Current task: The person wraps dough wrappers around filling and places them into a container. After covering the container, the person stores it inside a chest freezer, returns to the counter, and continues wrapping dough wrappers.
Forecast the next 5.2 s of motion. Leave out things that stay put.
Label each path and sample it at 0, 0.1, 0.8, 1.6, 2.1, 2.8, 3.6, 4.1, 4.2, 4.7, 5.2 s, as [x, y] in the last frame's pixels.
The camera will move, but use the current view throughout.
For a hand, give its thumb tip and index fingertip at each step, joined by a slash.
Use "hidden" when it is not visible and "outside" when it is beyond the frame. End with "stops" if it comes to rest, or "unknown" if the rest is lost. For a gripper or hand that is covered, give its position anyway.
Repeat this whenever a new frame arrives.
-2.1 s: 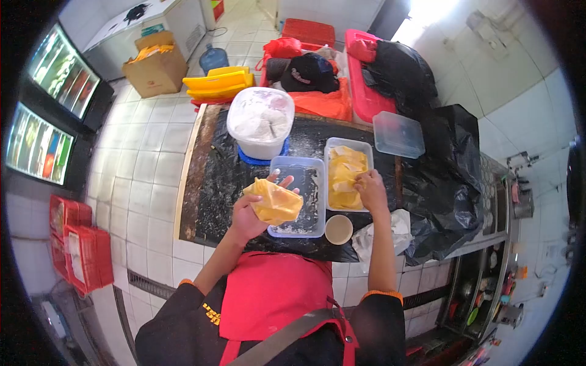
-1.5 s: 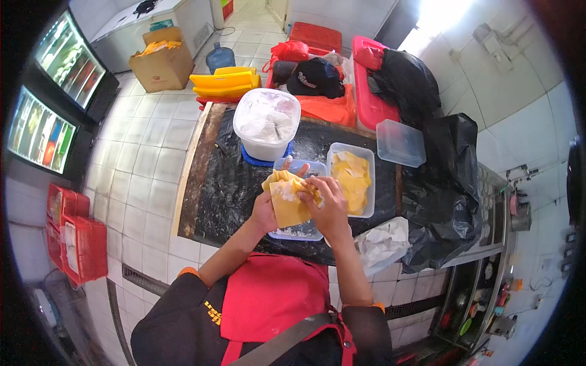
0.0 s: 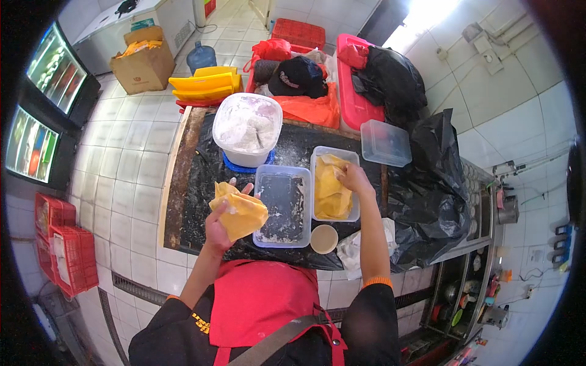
stack of yellow dough wrappers: [240, 212] [240, 212] [281, 197] [243, 203] [283, 217] [278, 229] [267, 229] [260, 231] [260, 230] [249, 242] [245, 223]
left hand: [225, 201]/[235, 181] [225, 201]/[234, 182] [250, 171]/[288, 163] [230, 196]/[243, 175] [286, 207]/[287, 193] [280, 208]/[284, 203] [272, 211]/[272, 206] [268, 211]/[269, 205] [272, 212]/[272, 207] [264, 224]/[266, 213] [226, 195]/[245, 191]
right hand: [338, 176]/[342, 173] [338, 176]/[343, 172] [321, 159]/[324, 154] [343, 166]/[343, 159] [294, 204]/[299, 190] [289, 213]/[297, 200] [308, 237]/[306, 222] [280, 222]/[281, 206] [285, 219]/[287, 203] [278, 188]/[281, 182] [280, 180]/[282, 169]

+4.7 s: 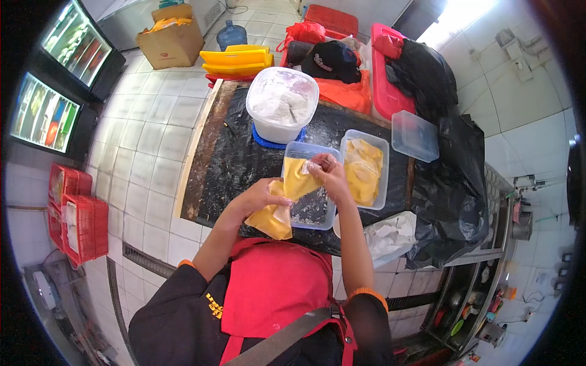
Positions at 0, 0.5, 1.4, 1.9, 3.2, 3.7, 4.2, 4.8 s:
stack of yellow dough wrappers: [272, 218] [270, 198] [288, 195] [300, 206] [264, 216] [276, 197] [296, 192] [293, 192]
folded yellow dumpling: [299, 178] [297, 169] [303, 162] stops
folded yellow dumpling: hidden hidden hidden hidden [301, 183] [307, 178] [315, 170] [315, 170]
left hand: [290, 201]/[293, 190] [255, 167]/[274, 164] [294, 181]/[294, 179] [310, 195]/[310, 187] [276, 198]/[283, 195] [255, 166]/[274, 160] [297, 184]/[300, 173] [287, 178]/[295, 167]
right hand: [308, 166]/[311, 160] [309, 158]/[313, 147] [346, 229]/[354, 225] [316, 197]/[320, 181] [305, 170]/[309, 159] [299, 178]/[307, 159] [310, 191]/[319, 179] [310, 182]/[318, 172]

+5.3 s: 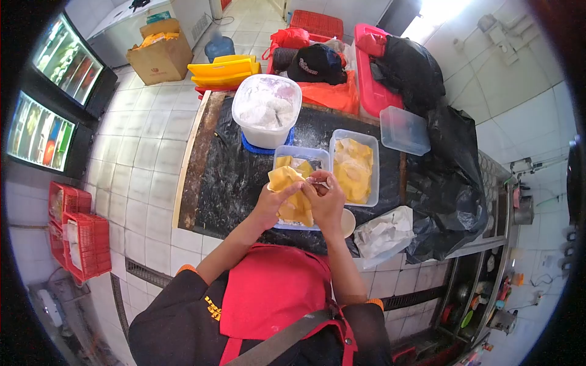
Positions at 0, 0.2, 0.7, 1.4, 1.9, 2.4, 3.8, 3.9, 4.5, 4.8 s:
stack of yellow dough wrappers: [291, 194] [297, 201] [270, 190] [285, 203] [274, 227] [244, 213] [287, 206] [286, 206] [295, 211] [300, 228]
folded yellow dumpling: hidden hidden hidden hidden [294, 207] [286, 194] [296, 183] stops
left hand: [287, 179]/[298, 174] [295, 194]/[300, 185] [270, 172]/[271, 170] [295, 191]/[293, 185] [291, 218]/[295, 204] [246, 195]/[249, 182] [286, 189]/[289, 186] [286, 190]/[289, 186] [303, 203]/[301, 199] [307, 222]/[306, 216]
right hand: [303, 183]/[312, 175] [313, 187]/[322, 183] [344, 224]/[352, 217] [303, 201]/[305, 188] [304, 197]/[307, 190] [290, 183]/[295, 175] [337, 217]/[346, 205] [341, 224]/[349, 215] [310, 216]/[313, 202] [316, 221]/[321, 211]

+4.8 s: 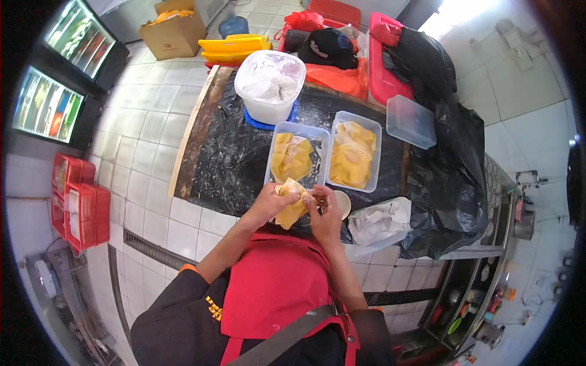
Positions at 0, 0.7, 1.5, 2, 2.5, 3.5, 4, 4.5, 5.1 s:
stack of yellow dough wrappers: [291, 204] [239, 201] [264, 164] [276, 178] [278, 180] [245, 206] [247, 191] [216, 150] [264, 147]
folded yellow dumpling: hidden [280, 179] [286, 165] stops
yellow dough wrapper: hidden hidden hidden hidden hidden hidden hidden [349, 155] [333, 141]
left hand: [299, 198]/[299, 193] [225, 176]/[239, 166] [267, 154]/[273, 147] [281, 171]/[281, 161] [286, 179]/[287, 167] [261, 203]/[264, 195] [252, 169]/[258, 152] [207, 155]/[213, 135] [247, 139]/[267, 134]
right hand: [308, 198]/[314, 189] [288, 167]/[294, 160] [300, 180]/[309, 173] [326, 210]/[332, 205] [298, 181]/[302, 165] [288, 177]/[292, 170] [308, 166]/[316, 154] [351, 162]/[359, 147] [338, 150]/[349, 124]

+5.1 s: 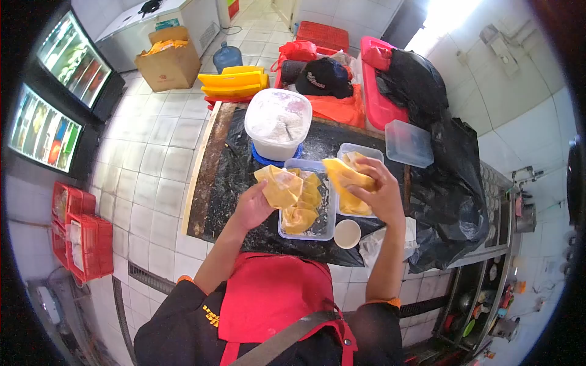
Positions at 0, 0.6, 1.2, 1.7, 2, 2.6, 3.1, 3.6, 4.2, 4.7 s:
stack of yellow dough wrappers: [279, 187] [252, 195] [282, 193] [290, 199] [294, 205] [277, 197] [292, 208] [293, 212] [289, 223] [287, 210]
yellow dough wrapper: hidden [352, 196] [337, 189] hidden hidden hidden hidden hidden hidden hidden
left hand: [263, 181]/[280, 174] [235, 188]/[249, 172] [264, 171]/[288, 163] [286, 187]/[298, 173] [300, 208]/[302, 185] [280, 186]/[278, 180] [302, 202]/[298, 190] [302, 205]/[300, 197] [301, 217]/[304, 208] [271, 205]/[285, 192]
right hand: [351, 187]/[359, 162] [358, 200]/[360, 189] [349, 200]/[355, 179] [300, 194]/[304, 187] [305, 191]/[314, 181] [343, 237]/[352, 231] [308, 212]/[306, 195] [310, 209]/[316, 198] [321, 180]/[325, 170] [318, 175]/[320, 164]

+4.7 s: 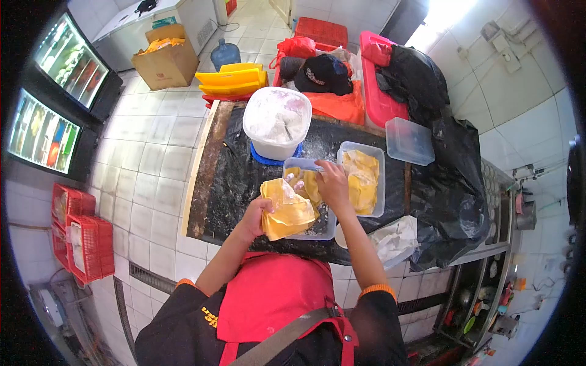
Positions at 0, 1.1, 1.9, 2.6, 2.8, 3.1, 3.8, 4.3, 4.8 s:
stack of yellow dough wrappers: [287, 210] [302, 218] [296, 227] [284, 214] [289, 215] [291, 211] [285, 208] [290, 213] [295, 209]
folded yellow dumpling: [313, 184] [326, 185] stops
folded yellow dumpling: hidden hidden [309, 221] [313, 198] [317, 197] [325, 195] stops
left hand: [271, 206]/[285, 192] [309, 209]/[307, 199] [313, 224]/[310, 194] [277, 196]/[289, 182] [275, 214]/[289, 183] [278, 212]/[296, 191] [272, 206]/[287, 175] [267, 184]/[295, 179] [292, 192]/[298, 188]
right hand: [318, 174]/[320, 163] [330, 224]/[329, 213] [317, 214]/[318, 206] [317, 185]/[318, 176] [305, 202]/[309, 189] [299, 214]/[304, 202] [295, 210]/[299, 200] [299, 212]/[302, 205] [338, 218]/[345, 208]

